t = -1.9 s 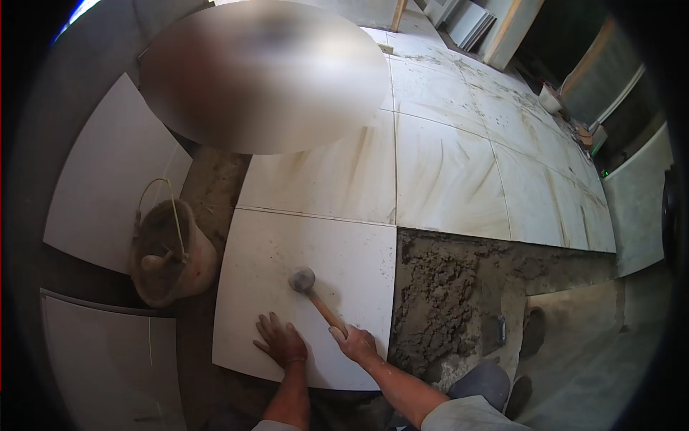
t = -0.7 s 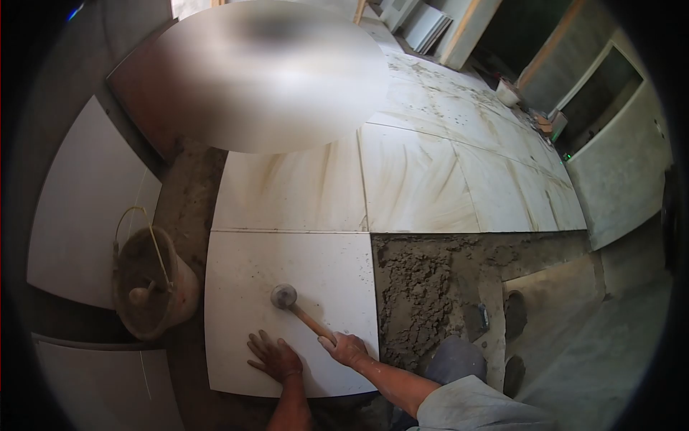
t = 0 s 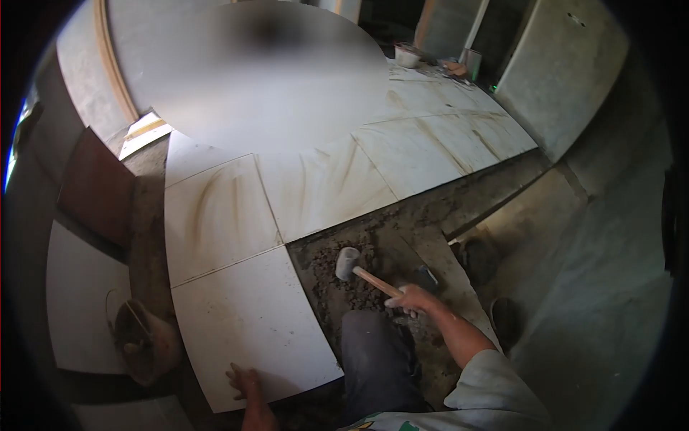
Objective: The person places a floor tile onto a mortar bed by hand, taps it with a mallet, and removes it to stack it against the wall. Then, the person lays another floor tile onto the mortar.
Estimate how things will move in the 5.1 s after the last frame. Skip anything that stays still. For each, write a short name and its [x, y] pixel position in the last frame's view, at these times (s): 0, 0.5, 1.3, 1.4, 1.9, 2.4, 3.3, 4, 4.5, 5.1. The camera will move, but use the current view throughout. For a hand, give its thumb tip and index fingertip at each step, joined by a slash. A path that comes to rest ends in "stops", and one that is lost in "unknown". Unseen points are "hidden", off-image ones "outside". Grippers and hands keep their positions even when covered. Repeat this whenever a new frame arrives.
rubber mallet with wooden handle: [368, 277] [448, 375] hidden hidden hidden hidden hidden hidden hidden hidden
white square floor tile with brown back: [253, 329] [253, 329] [257, 332] [257, 332] [254, 330] [256, 329] [250, 330] [248, 346] outside outside
left hand: [253, 372]/[232, 365] [246, 378]/[244, 383] [214, 415]/[218, 416] [218, 418]/[222, 418] [219, 394]/[224, 390] [217, 404]/[223, 403] [196, 403]/[202, 402] [179, 430]/[188, 430] unknown
right hand: [388, 304]/[397, 303] [445, 383]/[450, 380] [324, 357]/[337, 354] [323, 360]/[336, 358] [324, 359]/[337, 360] [324, 357]/[345, 352] [319, 347]/[338, 351] [340, 342]/[355, 350] [466, 368]/[488, 355] outside/[264, 410]

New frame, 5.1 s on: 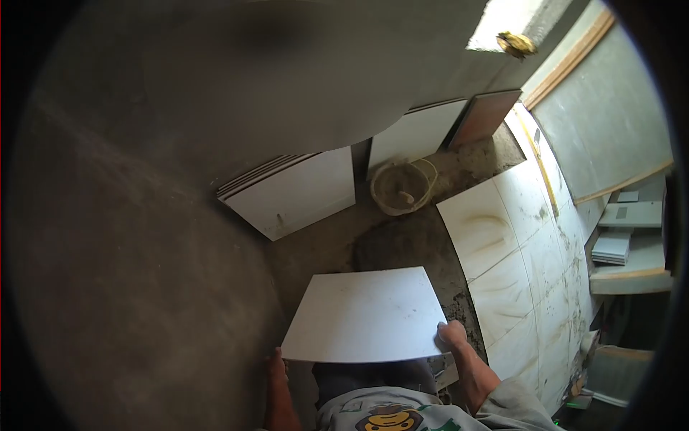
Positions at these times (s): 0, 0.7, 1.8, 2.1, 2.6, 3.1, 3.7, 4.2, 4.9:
white square floor tile with brown back: [366, 315] [313, 244] [303, 204] [299, 198] [292, 198] [290, 189] [289, 188] [288, 187] [279, 193]
left hand: [276, 348]/[278, 352] [232, 285]/[236, 292] [226, 237]/[232, 245] [225, 234]/[234, 244] [223, 217]/[227, 234] [223, 202]/[221, 215] [222, 205]/[214, 215] [224, 205]/[220, 212] [228, 213]/[228, 220]
right hand: [440, 325]/[447, 332] [380, 237]/[383, 241] [358, 184]/[359, 187] [349, 169]/[356, 167] [314, 182]/[315, 169] [314, 175]/[311, 155] [313, 172]/[314, 151] [337, 149]/[350, 139] [288, 172]/[286, 157]

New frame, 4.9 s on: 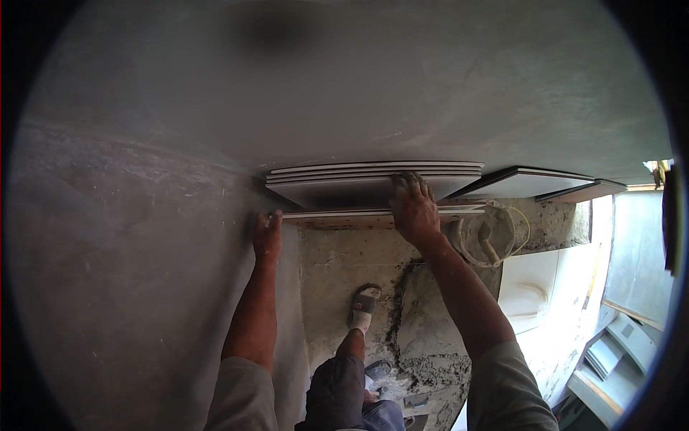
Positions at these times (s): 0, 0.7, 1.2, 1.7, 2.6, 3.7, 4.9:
white square floor tile with brown back: [366, 220] [380, 231] [377, 237] [371, 240] [360, 254] [373, 239] [382, 212]
white square floor tile with mud smudges: [366, 211] [377, 205] [374, 208] [368, 207] [359, 206] [335, 211] [590, 405]
left hand: [278, 213]/[274, 215] [277, 236]/[278, 232] [276, 244]/[279, 239] [278, 249]/[279, 243] [279, 265]/[280, 258] [277, 249]/[276, 243] [282, 202]/[279, 196]
right hand: [395, 200]/[399, 175] [397, 208]/[400, 197] [396, 211]/[394, 200] [381, 208]/[381, 201] [374, 198]/[382, 187] [413, 221]/[419, 209] unknown

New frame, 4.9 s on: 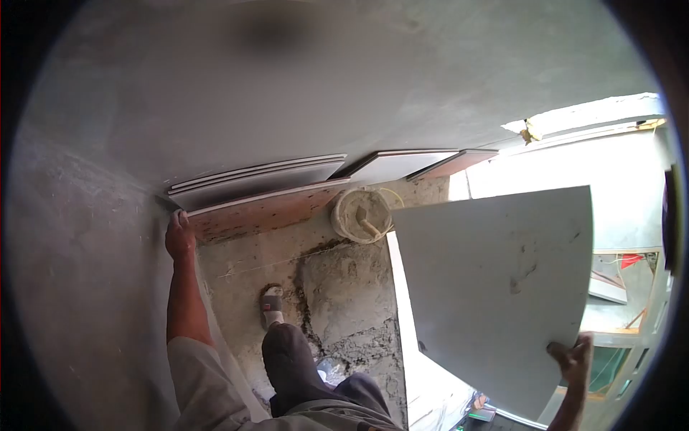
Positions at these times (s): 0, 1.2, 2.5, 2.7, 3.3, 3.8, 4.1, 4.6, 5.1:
white square floor tile with mud smudges: [495, 291] [473, 319] [385, 372] [386, 371] [360, 386] [359, 397] [365, 386] [369, 335] [360, 308]
left hand: [185, 212]/[180, 209] [297, 280]/[274, 275] [357, 330]/[347, 329] [350, 319]/[346, 322] [315, 322]/[314, 321] [342, 350]/[332, 349] [347, 334]/[336, 331] [359, 283]/[347, 280] [348, 259]/[339, 259]
right hand: [554, 347]/[556, 348] [512, 366]/[509, 365] [414, 395]/[407, 399] [416, 396]/[410, 400] [397, 407]/[390, 414] [377, 420]/[372, 427] [383, 412]/[377, 419] [378, 372]/[370, 376] [366, 347]/[359, 350]

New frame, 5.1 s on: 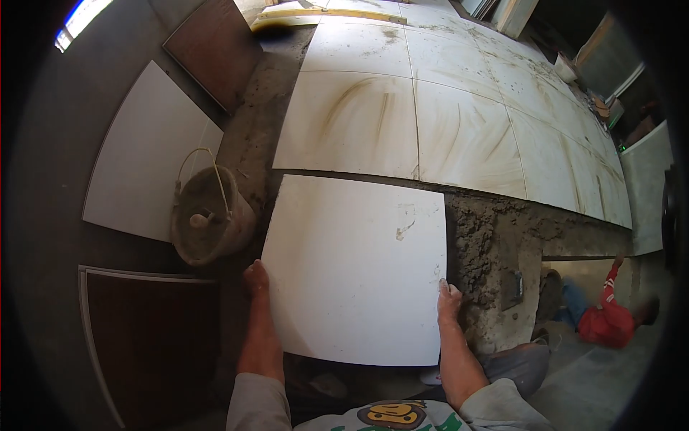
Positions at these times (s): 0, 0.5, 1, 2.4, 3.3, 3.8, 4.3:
white square floor tile with mud smudges: [355, 267] [342, 260] [341, 255] stops
left hand: [257, 260]/[262, 270] [249, 257]/[253, 265] [249, 252]/[252, 261] [251, 252]/[254, 256] [253, 250]/[255, 254] [253, 250]/[256, 253] [254, 250]/[256, 260]
right hand: [443, 280]/[443, 294] [421, 274]/[422, 288] [418, 269]/[419, 281] [414, 266]/[419, 273] [411, 269]/[416, 275] stops

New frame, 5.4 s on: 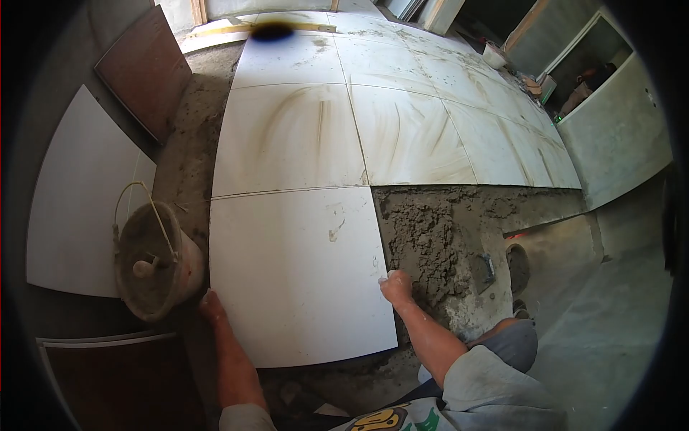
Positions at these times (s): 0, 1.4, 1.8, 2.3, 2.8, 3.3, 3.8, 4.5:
rubber mallet with wooden handle: hidden [490, 343] [484, 309] [472, 263] [278, 243] [249, 236] [221, 214] [204, 211]
left hand: [209, 290]/[212, 292] [299, 290]/[283, 262] [301, 293]/[262, 283] [309, 303]/[266, 307] [307, 304]/[260, 306] [307, 303]/[260, 309] [301, 301]/[260, 306] [277, 284]/[231, 270]
right hand: [381, 281]/[387, 282] [514, 280]/[517, 283] [433, 349]/[432, 342] [478, 279]/[482, 272] [303, 257]/[313, 261] [276, 253]/[282, 262] [271, 226]/[283, 241] [255, 231]/[268, 245]

